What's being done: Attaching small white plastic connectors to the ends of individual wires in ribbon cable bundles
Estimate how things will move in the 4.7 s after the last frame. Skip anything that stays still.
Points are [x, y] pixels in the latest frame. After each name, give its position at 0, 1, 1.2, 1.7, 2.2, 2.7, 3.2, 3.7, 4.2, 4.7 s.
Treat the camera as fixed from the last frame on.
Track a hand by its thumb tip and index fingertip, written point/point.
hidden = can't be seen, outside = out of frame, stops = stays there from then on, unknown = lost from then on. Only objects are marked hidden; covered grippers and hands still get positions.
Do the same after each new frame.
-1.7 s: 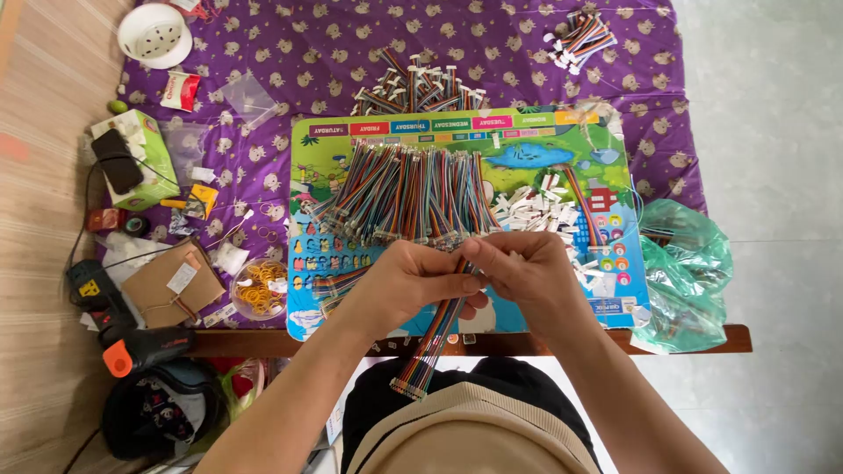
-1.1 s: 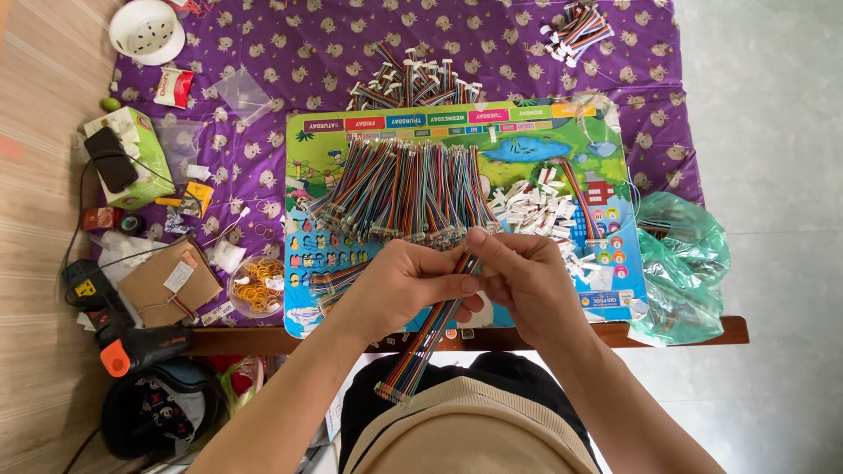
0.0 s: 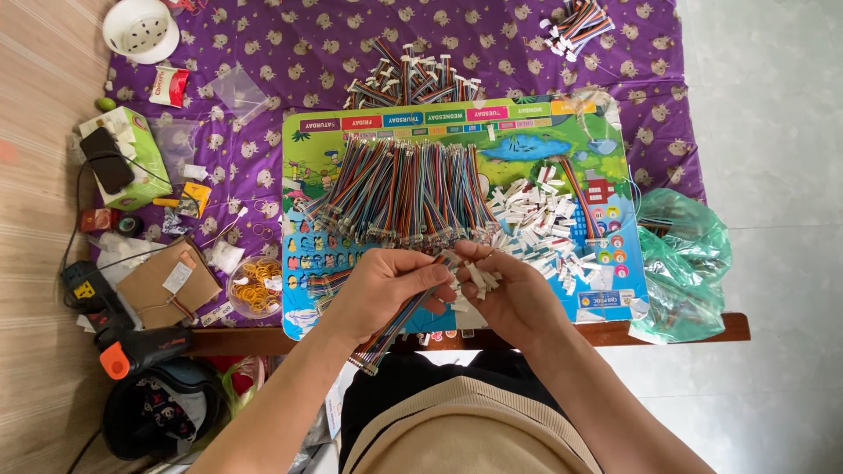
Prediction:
multicolored ribbon cable: [402, 319] [407, 333] [406, 334] [401, 331] [388, 330] [387, 330] [385, 330] [385, 329] [386, 336] [396, 322]
small white plastic connector: hidden [455, 268] [453, 270] [462, 287] [460, 299] [462, 303] [460, 303] [459, 297] [455, 311] [466, 294]
handful of white plastic connectors: [481, 279] [485, 293] [489, 296] [495, 308] [500, 320] [507, 323] [508, 326] [504, 299] [499, 312] hidden
left hand: [448, 272]/[455, 280] [455, 300]/[459, 308] [453, 300]/[458, 308] [458, 303]/[460, 315] [451, 330]/[446, 335] [451, 330]/[447, 339] [451, 328]/[448, 334] [452, 322]/[447, 330] [450, 330]/[455, 336] [443, 280]/[449, 294]
right hand: [478, 265]/[459, 245] [462, 260]/[450, 251] [462, 273]/[452, 252] [463, 299]/[452, 274] [472, 308]/[462, 298] [472, 315]/[461, 299] [471, 315]/[459, 301] [463, 309]/[458, 300] [456, 319]/[451, 309] [469, 305]/[462, 290]

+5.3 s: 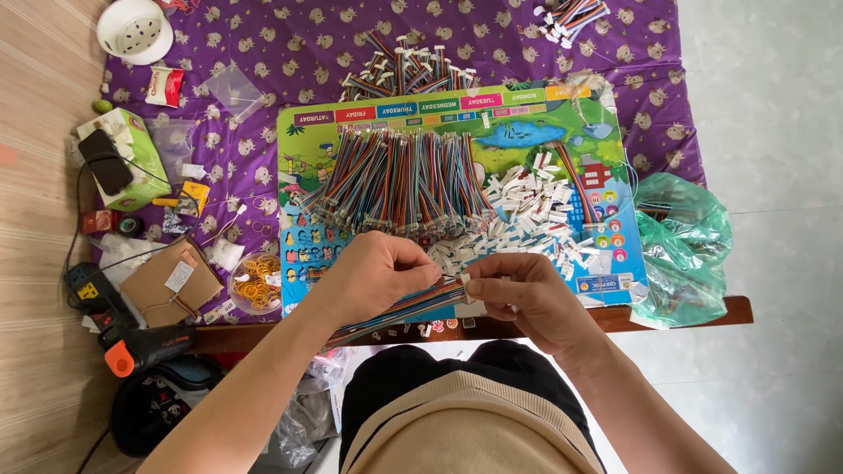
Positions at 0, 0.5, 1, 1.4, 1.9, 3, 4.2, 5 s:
multicolored ribbon cable: [394, 313] [394, 318] [393, 316] [403, 308] [413, 293] [364, 293] hidden hidden
multicolored ribbon cable: hidden hidden hidden hidden hidden [415, 186] [420, 292] [414, 317]
small white plastic connector: [465, 280] [465, 281] [463, 279] [461, 275] [459, 271] [396, 297] hidden hidden
left hand: [432, 272]/[436, 290] [435, 277]/[438, 293] [437, 270]/[440, 287] [439, 288]/[440, 307] [448, 278]/[437, 297] [418, 227]/[410, 216] [460, 242]/[458, 253] [460, 277]/[469, 275]
right hand: [469, 292]/[460, 281] [470, 292]/[462, 280] [466, 289]/[459, 277] [464, 286]/[458, 275] [457, 275]/[455, 267] [436, 225]/[434, 226] [464, 223]/[453, 244] [461, 240]/[454, 270]

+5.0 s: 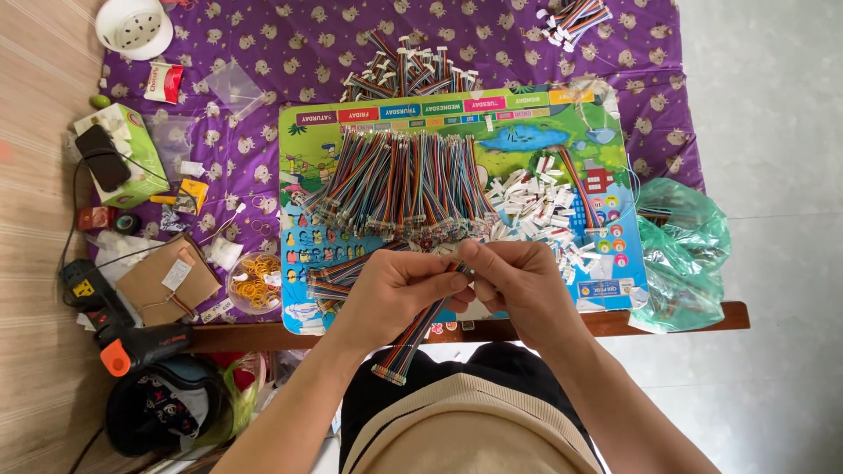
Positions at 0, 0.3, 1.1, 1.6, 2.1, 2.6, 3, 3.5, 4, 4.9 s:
multicolored ribbon cable: [420, 323] [414, 320] [403, 315] [406, 340] [395, 336] [387, 327] [387, 326] [386, 327] [396, 324] [427, 300]
small white plastic connector: hidden hidden hidden [462, 285] [460, 298] [465, 301] [461, 302] [465, 301] [459, 294] [456, 283]
handful of white plastic connectors: hidden [498, 287] [500, 286] [499, 309] [509, 318] [518, 318] [514, 307] [509, 293] [502, 296] [496, 292]
left hand: [467, 284]/[476, 281] [458, 276]/[466, 275] [443, 265]/[452, 266] [462, 306]/[467, 307] [458, 316]/[459, 320] [457, 318]/[455, 321] [452, 320]/[450, 325] [457, 317]/[455, 322] [446, 308]/[443, 329] [455, 292]/[438, 313]
right hand: [467, 246]/[460, 275] [484, 238]/[460, 263] [492, 268]/[467, 242] [476, 281]/[462, 257] [467, 303]/[455, 293] [478, 305]/[466, 298] [472, 307]/[460, 300] [471, 307]/[466, 298] [458, 299]/[456, 289] [456, 288]/[456, 278]

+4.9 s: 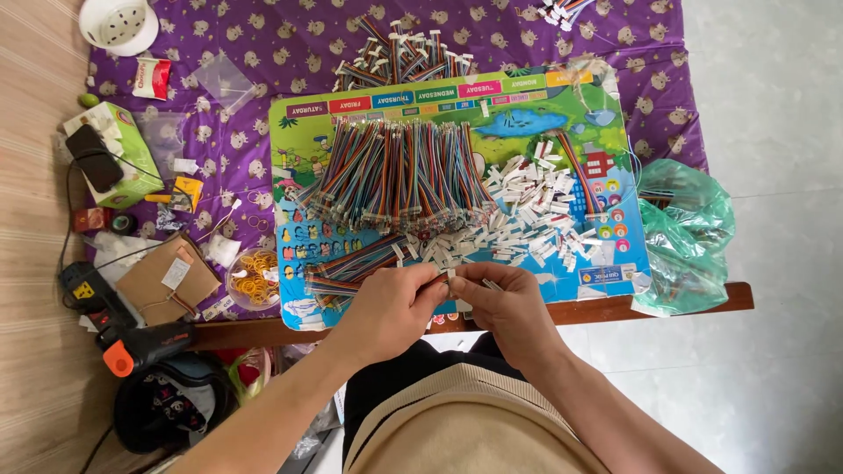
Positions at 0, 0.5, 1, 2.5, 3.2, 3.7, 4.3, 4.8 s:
multicolored ribbon cable: [421, 295] [364, 297] [364, 297] hidden hidden hidden hidden hidden
multicolored ribbon cable: hidden hidden [422, 198] [434, 328] [425, 331] [417, 316] [397, 318] [396, 335]
small white plastic connector: [450, 276] [395, 305] [395, 305] hidden hidden hidden hidden hidden
small white plastic connector: hidden hidden hidden hidden hidden hidden [462, 272] [460, 293]
handful of white plastic connectors: [491, 284] [471, 265] [452, 246] hidden hidden hidden [483, 288] hidden
left hand: [449, 286]/[432, 309] [408, 213]/[398, 216] [418, 199]/[410, 201] [466, 294]/[462, 312] [474, 284]/[472, 303] [462, 276]/[469, 277] [438, 274]/[449, 285] [450, 300]/[456, 308]
right hand: [450, 282]/[450, 272] [476, 251]/[467, 259] [446, 192]/[409, 217] [445, 247]/[447, 268] [468, 243]/[470, 276] [471, 240]/[463, 267] [480, 272]/[462, 238] [460, 294]/[446, 284]

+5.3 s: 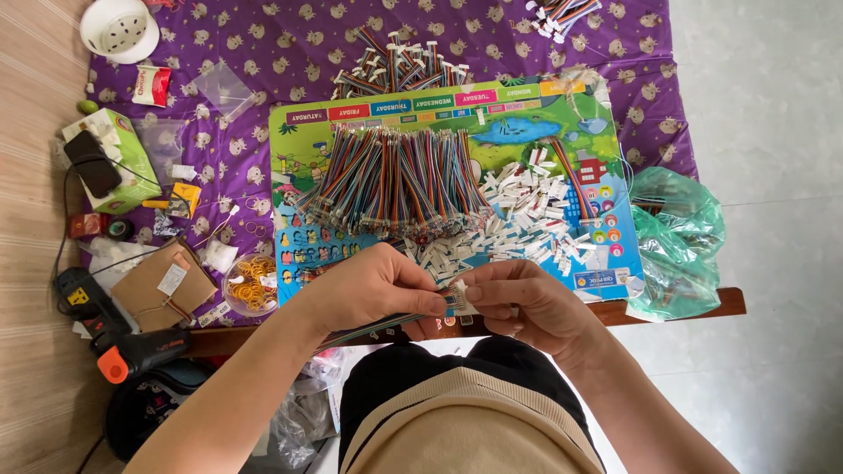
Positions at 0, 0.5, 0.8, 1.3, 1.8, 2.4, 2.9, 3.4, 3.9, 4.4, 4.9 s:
multicolored ribbon cable: [386, 323] [386, 316] [385, 323] [381, 334] [386, 337] [383, 337] [425, 295] [375, 295] [370, 300] stops
multicolored ribbon cable: hidden hidden hidden hidden hidden hidden hidden hidden [429, 187] [453, 224] [433, 243]
small white plastic connector: [460, 287] [456, 289] [457, 294] [454, 300] [456, 304] [452, 301] [457, 279] [425, 293] [394, 307] stops
handful of white plastic connectors: hidden hidden hidden [494, 295] [496, 297] [489, 299] [494, 281] [485, 264] [477, 248] hidden hidden
left hand: [449, 311]/[447, 319] [447, 307]/[447, 314] [444, 314]/[451, 316] [445, 325]/[449, 328] [449, 324]/[448, 328] [452, 317]/[448, 331] [452, 291]/[442, 313] [426, 278]/[417, 292] [429, 219]/[426, 213] [465, 255]/[478, 244] [425, 181]/[440, 180]
right hand: [474, 299]/[459, 287] [470, 300]/[455, 285] [467, 305]/[453, 293] [461, 310]/[452, 295] [459, 311]/[453, 298] [454, 307]/[450, 300] [461, 287]/[459, 280] [456, 272]/[455, 268] [469, 217]/[456, 220] [461, 256]/[462, 273] [457, 314]/[452, 326]

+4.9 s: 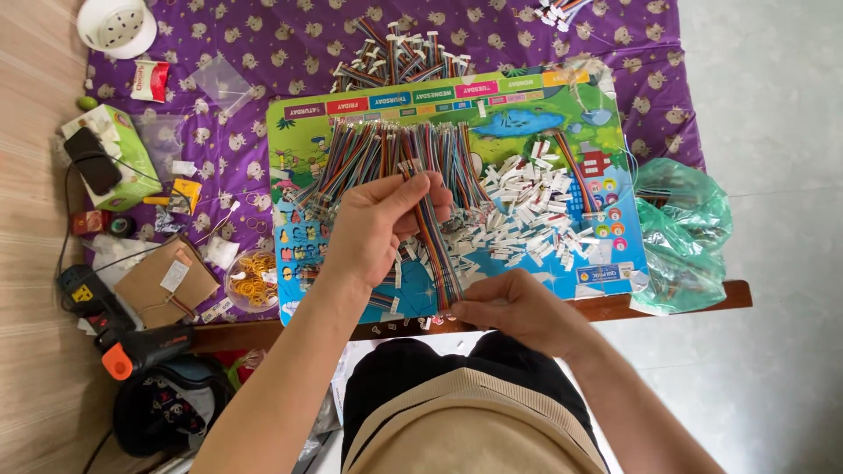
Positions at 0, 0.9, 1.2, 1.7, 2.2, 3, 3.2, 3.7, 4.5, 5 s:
multicolored ribbon cable: [432, 242] [443, 304] [440, 310] [437, 314] [434, 305] [424, 290] [435, 298] [426, 312] [409, 317] [396, 309]
handful of white plastic connectors: hidden hidden hidden [488, 266] [486, 265] [495, 251] [477, 254] hidden hidden [515, 297]
left hand: [424, 180]/[440, 177] [483, 272]/[485, 284] [482, 278]/[477, 294] [475, 276]/[482, 282] [475, 272]/[476, 281] [460, 253]/[467, 262] [471, 265]/[480, 273] [477, 290]/[477, 297] [469, 307]/[467, 313] [456, 304]/[453, 311]
right hand: [457, 314]/[452, 326] [481, 235]/[471, 247] [476, 239]/[469, 255] [477, 228]/[473, 261] [476, 233]/[476, 262] [507, 242]/[473, 217] [484, 240]/[466, 218] [457, 247]/[448, 260] [476, 293]/[464, 282] [476, 290]/[461, 273]

